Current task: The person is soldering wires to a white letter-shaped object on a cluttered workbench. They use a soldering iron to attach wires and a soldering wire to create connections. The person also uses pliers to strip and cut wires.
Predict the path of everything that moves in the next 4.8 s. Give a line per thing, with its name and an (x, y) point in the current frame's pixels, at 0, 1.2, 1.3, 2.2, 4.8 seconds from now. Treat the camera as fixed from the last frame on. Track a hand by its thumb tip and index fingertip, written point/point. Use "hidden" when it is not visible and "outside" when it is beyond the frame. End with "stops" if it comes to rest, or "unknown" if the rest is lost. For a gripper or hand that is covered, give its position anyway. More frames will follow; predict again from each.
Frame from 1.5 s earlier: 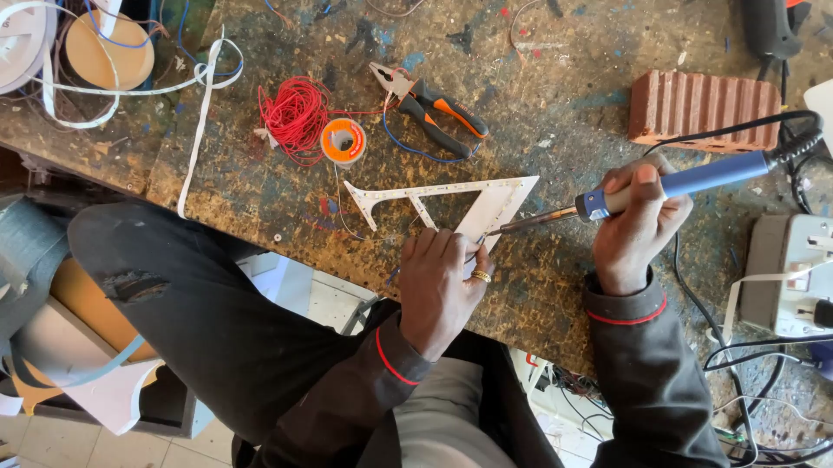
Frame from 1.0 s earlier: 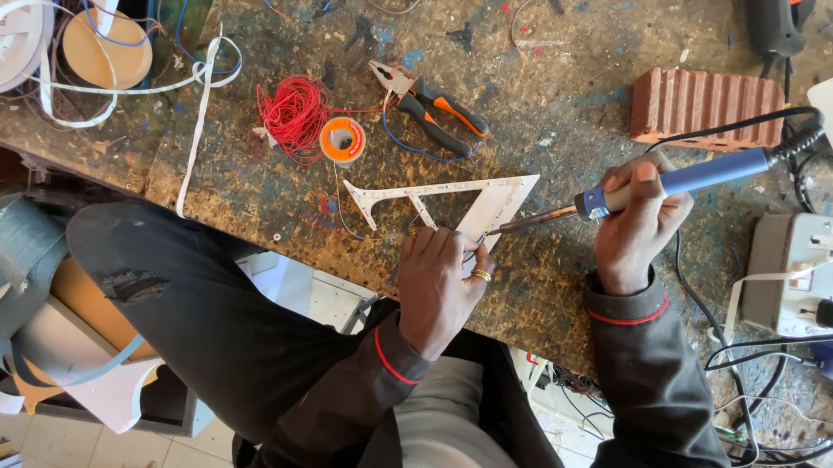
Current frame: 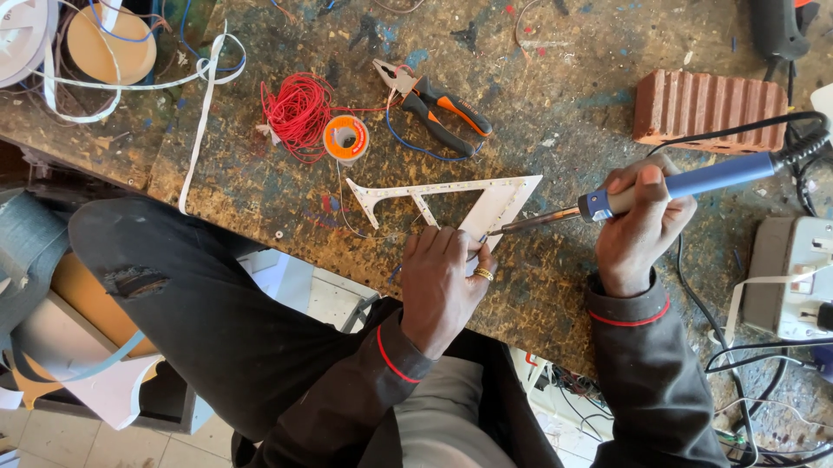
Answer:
blue-handled soldering iron: (642, 195) (652, 191) (653, 192) (656, 192) (674, 178)
left hand: (477, 247)/(471, 256) (474, 257)/(475, 257) (476, 252)/(473, 257) (484, 255)/(467, 250) (433, 250)/(414, 238)
right hand: (652, 169)/(618, 199) (664, 170)/(630, 197) (665, 170)/(631, 198) (669, 171)/(633, 198) (711, 153)/(668, 173)

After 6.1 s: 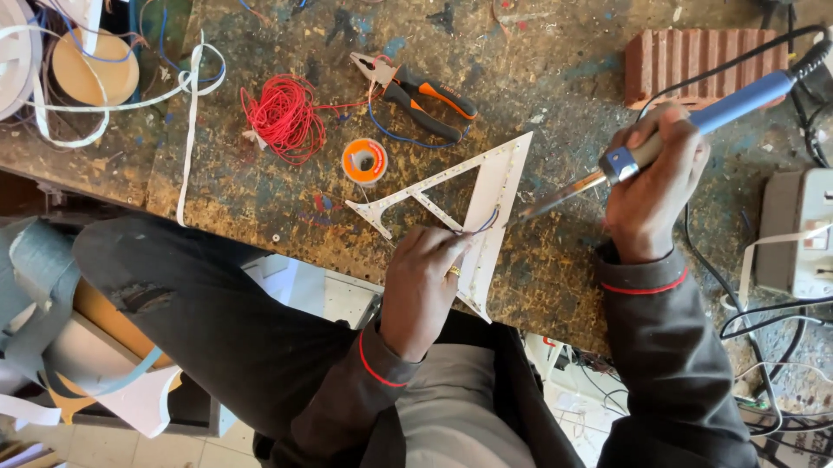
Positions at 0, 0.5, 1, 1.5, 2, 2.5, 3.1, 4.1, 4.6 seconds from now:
blue-handled soldering iron: (664, 139) (626, 161) (616, 163) stops
left hand: (447, 260)/(470, 235) (468, 256)/(468, 259) (470, 251)/(467, 253) (472, 251)/(467, 253) (474, 251)/(468, 253) (475, 250)/(471, 252) (470, 251)/(462, 256) stops
right hand: (669, 115)/(642, 152) (627, 135)/(614, 176) (615, 137)/(599, 177) stops

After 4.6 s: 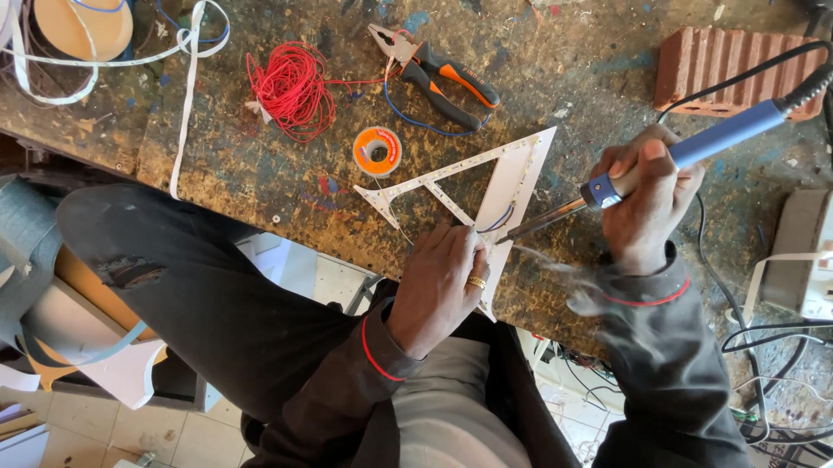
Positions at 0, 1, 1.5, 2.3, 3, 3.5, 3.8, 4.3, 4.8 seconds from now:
blue-handled soldering iron: (646, 169) (646, 172) (646, 174) (646, 172) (647, 173) (651, 173) (650, 173) (650, 173) (668, 168)
left hand: (478, 250)/(473, 258) (480, 249)/(475, 254) (482, 252)/(476, 258) (484, 251)/(476, 255) (483, 253)/(480, 253) (479, 257)/(477, 257) (480, 259)/(480, 256) (481, 258)/(481, 256) (448, 265)/(438, 273)
right hand: (650, 143)/(627, 183) (649, 144)/(626, 184) (652, 149)/(628, 184) (654, 145)/(624, 184) (656, 146)/(631, 187) (661, 146)/(632, 187) (655, 150)/(636, 189) (659, 146)/(632, 187) (676, 140)/(648, 178)

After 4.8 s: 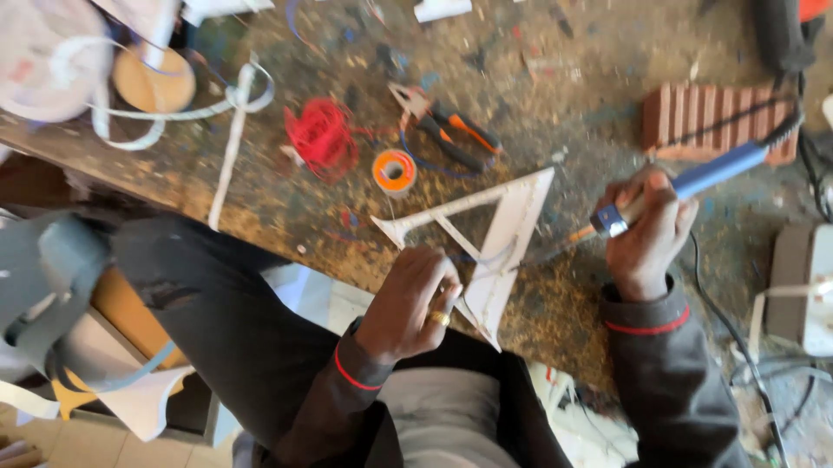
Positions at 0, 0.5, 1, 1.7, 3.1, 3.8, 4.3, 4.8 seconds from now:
blue-handled soldering iron: (648, 202) (660, 202) (675, 179) (801, 186) (719, 187) stops
orange spool of solder wire: (393, 172) (363, 176) (369, 168) (389, 155) (384, 151) (384, 151) (375, 130) (489, 88)
left hand: (453, 284)/(444, 293) (353, 247)/(354, 246) (395, 229)/(393, 222) (385, 135)/(380, 113) (343, 124)/(338, 120) (315, 107)/(305, 100) (328, 117)/(328, 112) (367, 135)/(357, 128)
right hand: (652, 177)/(631, 210) (672, 169)/(658, 196) (710, 146)/(675, 166) (817, 200)/(789, 182) (558, 209)/(556, 216) (437, 173)/(449, 148) (353, 148)/(350, 107) (461, 105)/(484, 61)

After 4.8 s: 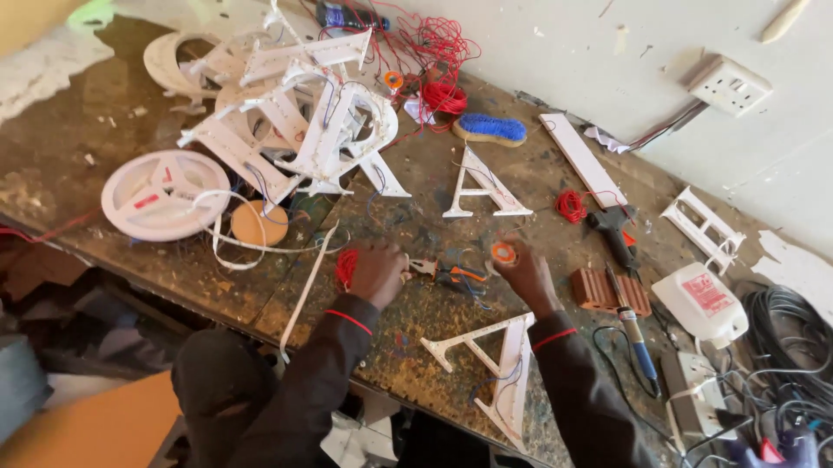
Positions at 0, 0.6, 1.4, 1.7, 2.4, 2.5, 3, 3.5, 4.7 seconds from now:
orange and black pliers: (449, 274) (449, 262) (476, 260) (526, 268) (470, 277) (471, 277) (485, 273) (462, 288) (464, 286)
short red wire: hidden (406, 256) (429, 235) (433, 239) (467, 275) (468, 279) (460, 269) (448, 249) (468, 257)
left hand: (407, 278)/(400, 273) (402, 273)/(401, 271) (421, 245)/(424, 237) (419, 247)/(426, 243) (461, 284)/(466, 279) (459, 281)/(465, 278) (445, 271)/(448, 269) (440, 258)/(438, 252) (457, 266)/(463, 258)
right hand: (491, 263)/(502, 241) (443, 265)/(446, 255) (481, 254)/(475, 257) (534, 260)/(522, 248) (470, 273)/(468, 273) (469, 275)/(469, 273) (477, 270)/(481, 262) (463, 284)/(449, 268) (453, 272)/(449, 290)

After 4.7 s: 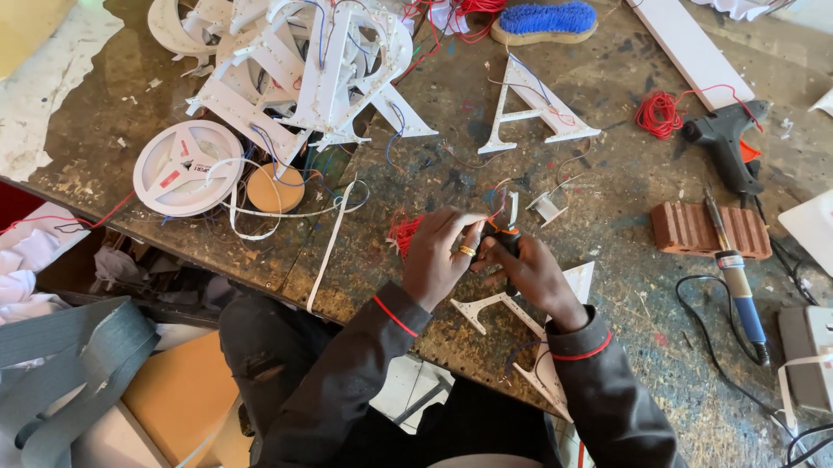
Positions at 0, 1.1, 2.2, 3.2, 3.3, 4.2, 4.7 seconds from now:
short red wire: (492, 214) (483, 222) (481, 220) (484, 224) (488, 223) (469, 203) (472, 201)
left hand: (480, 225)/(486, 216) (480, 227)/(480, 221) (475, 225)/(476, 222) (479, 227)/(480, 222) (479, 227)/(481, 222) (460, 213)/(462, 200) (468, 217)/(465, 213)
right hand: (475, 233)/(474, 252) (477, 241)/(478, 244) (479, 242)/(481, 258) (476, 237)/(489, 247) (483, 240)/(488, 252) (485, 236)/(489, 261) (483, 247)/(484, 265)

